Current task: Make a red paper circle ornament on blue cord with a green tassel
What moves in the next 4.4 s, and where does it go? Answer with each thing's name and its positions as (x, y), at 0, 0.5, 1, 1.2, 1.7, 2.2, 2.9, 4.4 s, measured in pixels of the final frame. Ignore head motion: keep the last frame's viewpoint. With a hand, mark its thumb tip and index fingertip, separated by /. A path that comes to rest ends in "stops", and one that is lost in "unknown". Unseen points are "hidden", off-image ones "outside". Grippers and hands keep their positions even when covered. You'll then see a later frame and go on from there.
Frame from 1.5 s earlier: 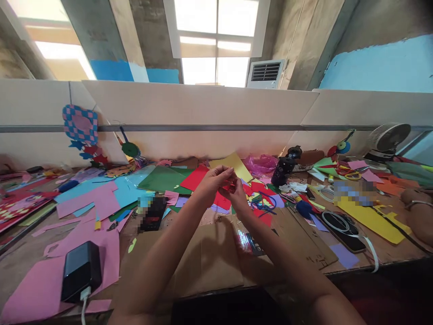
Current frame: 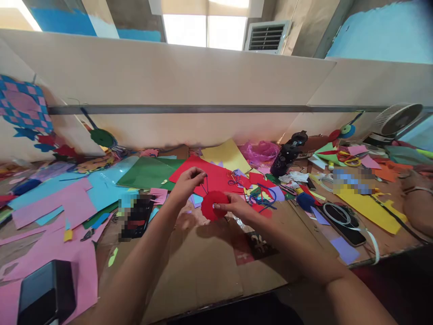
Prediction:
red paper circle on blue cord: (214, 205) (201, 201) (193, 200) stops
left hand: (210, 172)/(204, 177) (198, 175)/(192, 179) (190, 181)/(190, 179) (194, 179)/(194, 176) (219, 185)/(220, 184) (214, 187)/(217, 188) (220, 191)/(222, 192) (223, 187)/(222, 185)
right hand: (214, 206)/(212, 200) (210, 213)/(208, 201) (237, 186)/(232, 182) (241, 184)/(235, 180) (252, 173)/(248, 174) (236, 174)/(234, 175) (251, 187)/(246, 188) (238, 176)/(237, 177)

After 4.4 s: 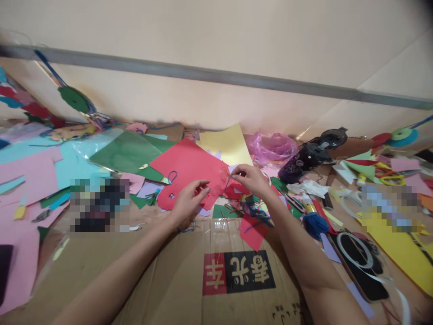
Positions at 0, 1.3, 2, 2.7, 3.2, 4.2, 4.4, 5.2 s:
tangle of thin colored strings: (224, 180) (220, 181) (223, 177) (227, 179) (226, 185) (223, 189) stops
left hand: (209, 188)/(210, 184) (210, 187)/(209, 193) (207, 183)/(204, 189) (203, 179)/(202, 184) (208, 184)/(205, 189) (210, 186)/(207, 191) (208, 184)/(205, 190) (179, 173)/(183, 171)
right hand: (233, 176)/(232, 177) (231, 180)/(228, 182) (232, 179)/(229, 180) (239, 174)/(235, 175) (239, 166)/(234, 165) (232, 165)/(229, 165) (233, 162)/(231, 163) (237, 164)/(235, 163)

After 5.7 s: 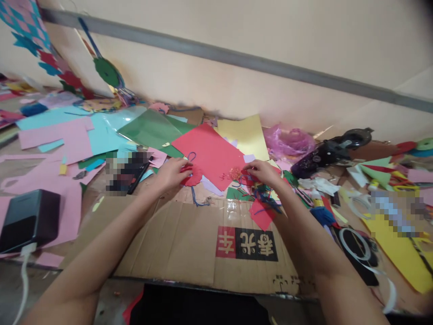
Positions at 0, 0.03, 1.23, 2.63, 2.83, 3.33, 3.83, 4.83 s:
green paper tassel with blue top: (176, 171) (176, 171) (176, 171) (200, 179) (218, 189) (228, 185) (231, 179) (233, 179)
left hand: (191, 170)/(192, 168) (191, 172)/(192, 168) (212, 206)/(216, 198) (202, 173)/(198, 175) (221, 183)/(216, 184) (235, 181)/(231, 187) (235, 173)/(231, 182) (234, 173)/(234, 181)
right hand: (249, 169)/(244, 170) (250, 169)/(245, 169) (259, 204)/(251, 195) (227, 188)/(221, 183) (223, 181)/(221, 178) (233, 178)/(232, 182) (237, 175)/(235, 174) (239, 175)/(238, 175)

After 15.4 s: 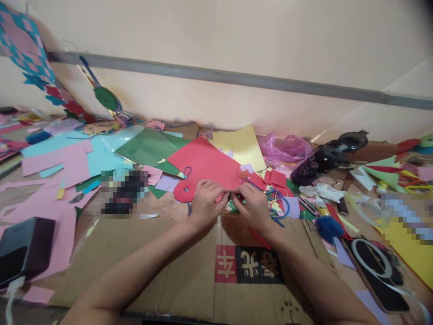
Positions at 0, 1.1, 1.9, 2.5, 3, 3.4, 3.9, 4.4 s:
green paper tassel with blue top: (230, 196) (232, 152) stops
small green paper rectangle: (234, 206) (234, 206) (246, 205) (228, 207) (220, 208) (228, 216) (224, 223) (224, 225)
left hand: (228, 192)/(230, 196) (221, 183)/(224, 183) (229, 194)/(229, 188) (222, 199)/(212, 206) (214, 203)/(208, 209) (218, 212)/(213, 220) (220, 219)/(217, 225) (223, 221)/(223, 221)
right hand: (233, 192)/(232, 198) (256, 172)/(254, 178) (255, 195)/(253, 195) (264, 192)/(259, 189) (247, 211)/(248, 206) (247, 211)/(247, 205) (246, 211)/(246, 209) (245, 212)/(247, 211)

